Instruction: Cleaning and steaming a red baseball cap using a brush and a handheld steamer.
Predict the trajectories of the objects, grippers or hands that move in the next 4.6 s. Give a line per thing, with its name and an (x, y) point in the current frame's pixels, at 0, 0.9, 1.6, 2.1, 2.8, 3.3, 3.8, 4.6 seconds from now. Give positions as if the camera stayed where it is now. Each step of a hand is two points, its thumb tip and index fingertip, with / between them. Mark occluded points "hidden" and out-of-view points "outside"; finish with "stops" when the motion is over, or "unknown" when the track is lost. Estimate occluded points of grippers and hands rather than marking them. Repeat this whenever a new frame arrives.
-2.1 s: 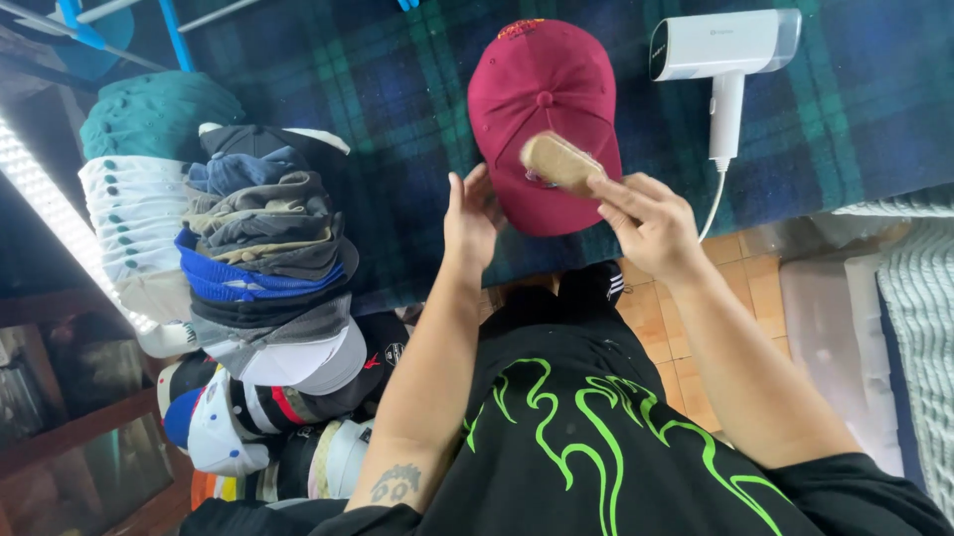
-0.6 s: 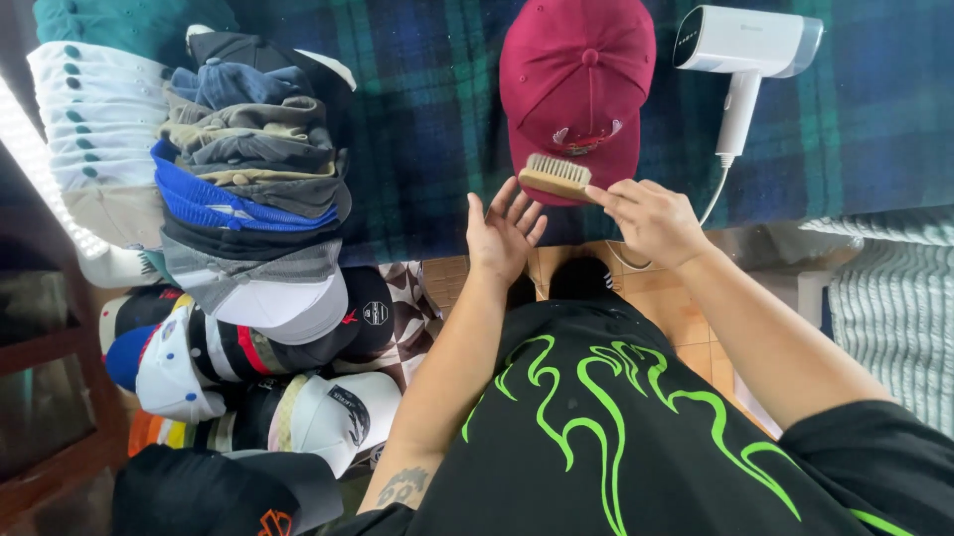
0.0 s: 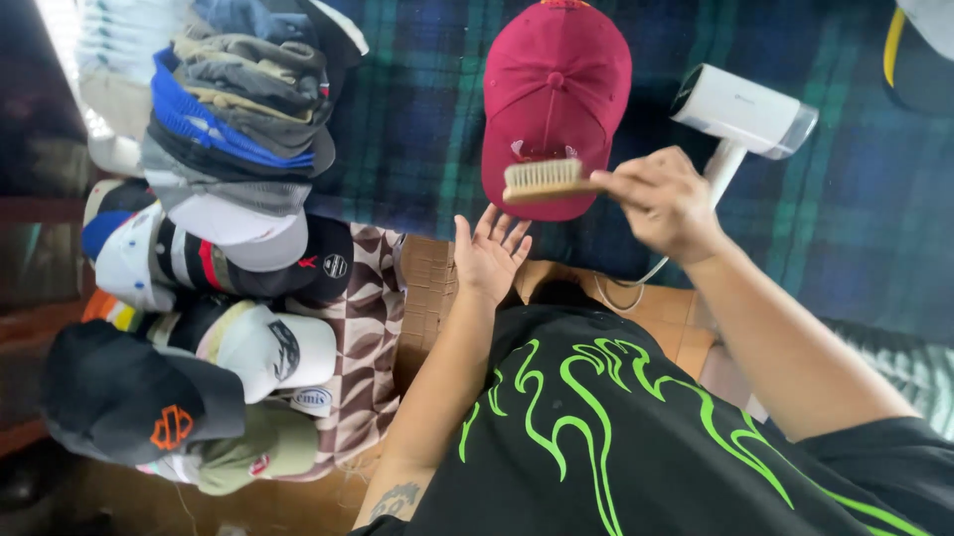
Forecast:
wooden cleaning brush: (555, 183) (615, 134) outside (466, 28) (606, 19) (625, 22) outside (549, 10)
left hand: (455, 215)/(497, 199) (495, 195)/(501, 195) (468, 179)/(466, 175) (469, 68)/(444, 29) outside outside/(602, 8) outside (509, 21)/outside
right hand: (621, 178)/(602, 172) (670, 145)/(667, 127) (672, 51)/(669, 25) (464, 125)/(464, 96) (551, 60)/(551, 38) (554, 59)/(550, 37) (556, 57)/(552, 39) (546, 59)/(547, 38)

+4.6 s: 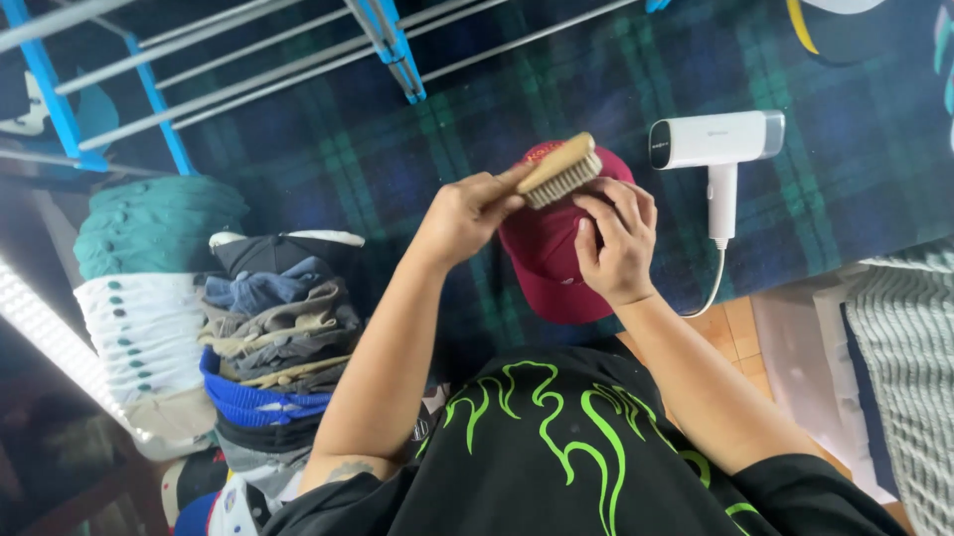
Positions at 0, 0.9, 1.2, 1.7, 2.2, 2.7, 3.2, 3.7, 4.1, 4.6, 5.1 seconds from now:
wooden cleaning brush: (555, 171) (503, 200) (487, 218) (486, 257) (499, 229) (482, 165) (495, 187) (483, 192) (579, 168) (516, 156) (539, 238)
left hand: (522, 193)/(522, 161) (491, 242)/(476, 207) (483, 264)/(466, 231) (501, 298)/(473, 267) (494, 271)/(480, 240) (471, 205)/(468, 171) (482, 213)/(483, 192) (487, 242)/(475, 209) (539, 199)/(542, 169) (518, 206)/(522, 148) (564, 285)/(547, 266)
right hand: (584, 219)/(573, 200) (584, 219)/(573, 201) (584, 219)/(572, 202) (584, 219)/(572, 203) (584, 220)/(571, 203) (586, 221)/(574, 206) (589, 222)/(576, 207) (594, 222)/(582, 206) (607, 248)/(591, 223) (621, 262)/(601, 223) (613, 249)/(596, 218)

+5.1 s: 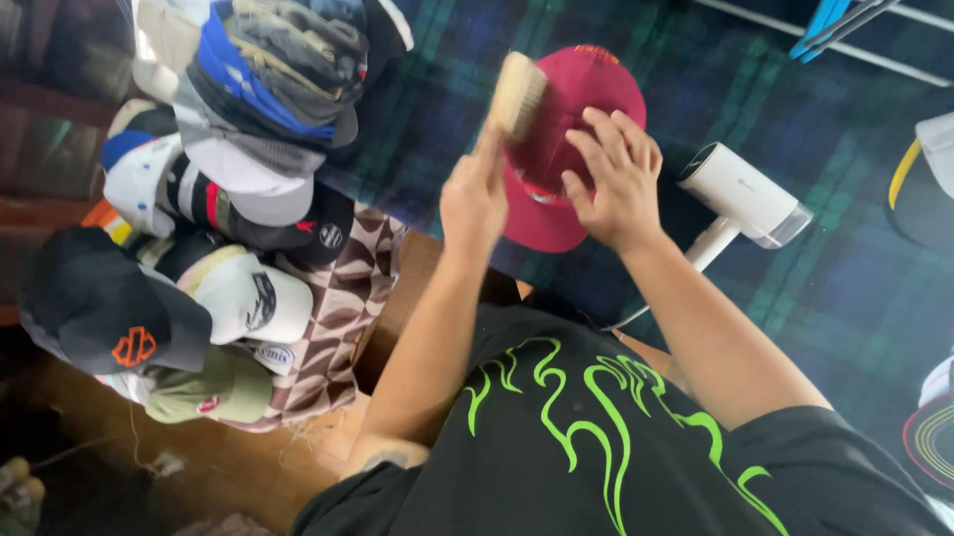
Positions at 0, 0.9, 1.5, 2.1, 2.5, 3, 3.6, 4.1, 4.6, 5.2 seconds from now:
wooden cleaning brush: (513, 104) (488, 225) (481, 164) (489, 182) (552, 244) (614, 208) (473, 222) (575, 237) (563, 240) (465, 188)
left hand: (502, 167)/(500, 133) (492, 266)/(484, 231) (483, 200)/(474, 173) (502, 235)/(490, 201) (527, 294)/(543, 266) (589, 247)/(614, 216) (458, 267)/(468, 240) (534, 278)/(558, 248) (511, 282)/(541, 244) (462, 235)/(456, 207)
right hand: (564, 179)/(571, 137) (567, 188)/(570, 141) (568, 189)/(572, 141) (571, 187)/(576, 142) (614, 176)/(580, 150) (635, 172)/(586, 157) (617, 175)/(586, 159) (610, 175)/(583, 159) (607, 179)/(583, 157) (604, 172)/(583, 156)

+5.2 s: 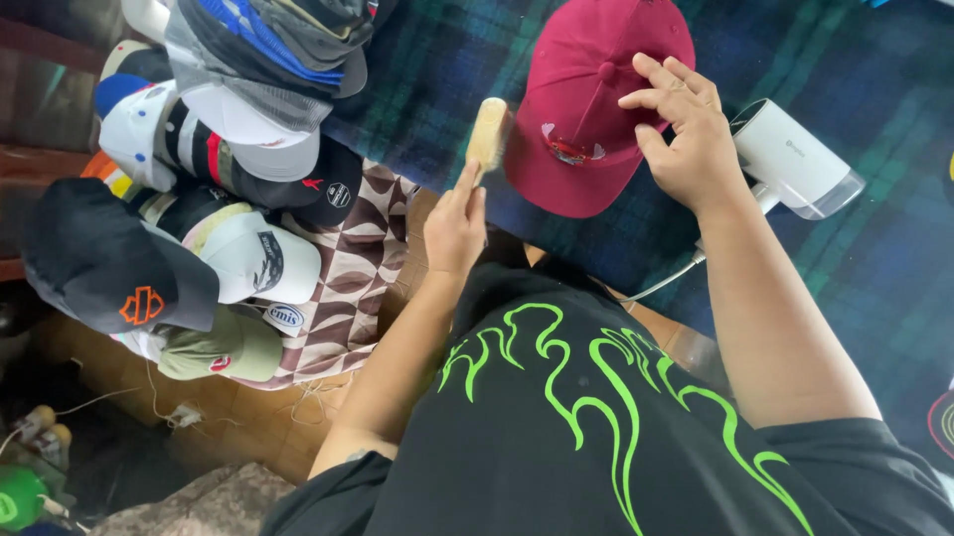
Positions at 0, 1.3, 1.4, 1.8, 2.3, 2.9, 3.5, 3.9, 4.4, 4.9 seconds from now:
wooden cleaning brush: (486, 141) (484, 62) stops
white handheld steamer: (787, 164) (697, 208) (688, 208) (686, 194) (693, 189) (707, 128) outside (772, 130) (777, 78) outside
left hand: (481, 193)/(476, 163) (514, 76)/(526, 39) (556, 78)/(579, 48) (597, 81)/(629, 51) (598, 82)/(628, 53) (586, 71)/(618, 49) (579, 49)/(610, 19) (579, 38)/outside (586, 29)/outside (586, 23)/outside
right hand: (645, 125)/(623, 106) (623, 253)/(676, 253) (614, 248)/(671, 249) (613, 244)/(666, 236) (618, 243)/(674, 230) (643, 216)/(713, 191) (761, 98)/(830, 39) (739, 202)/(758, 177) (761, 152)/(771, 122) (813, 20)/outside

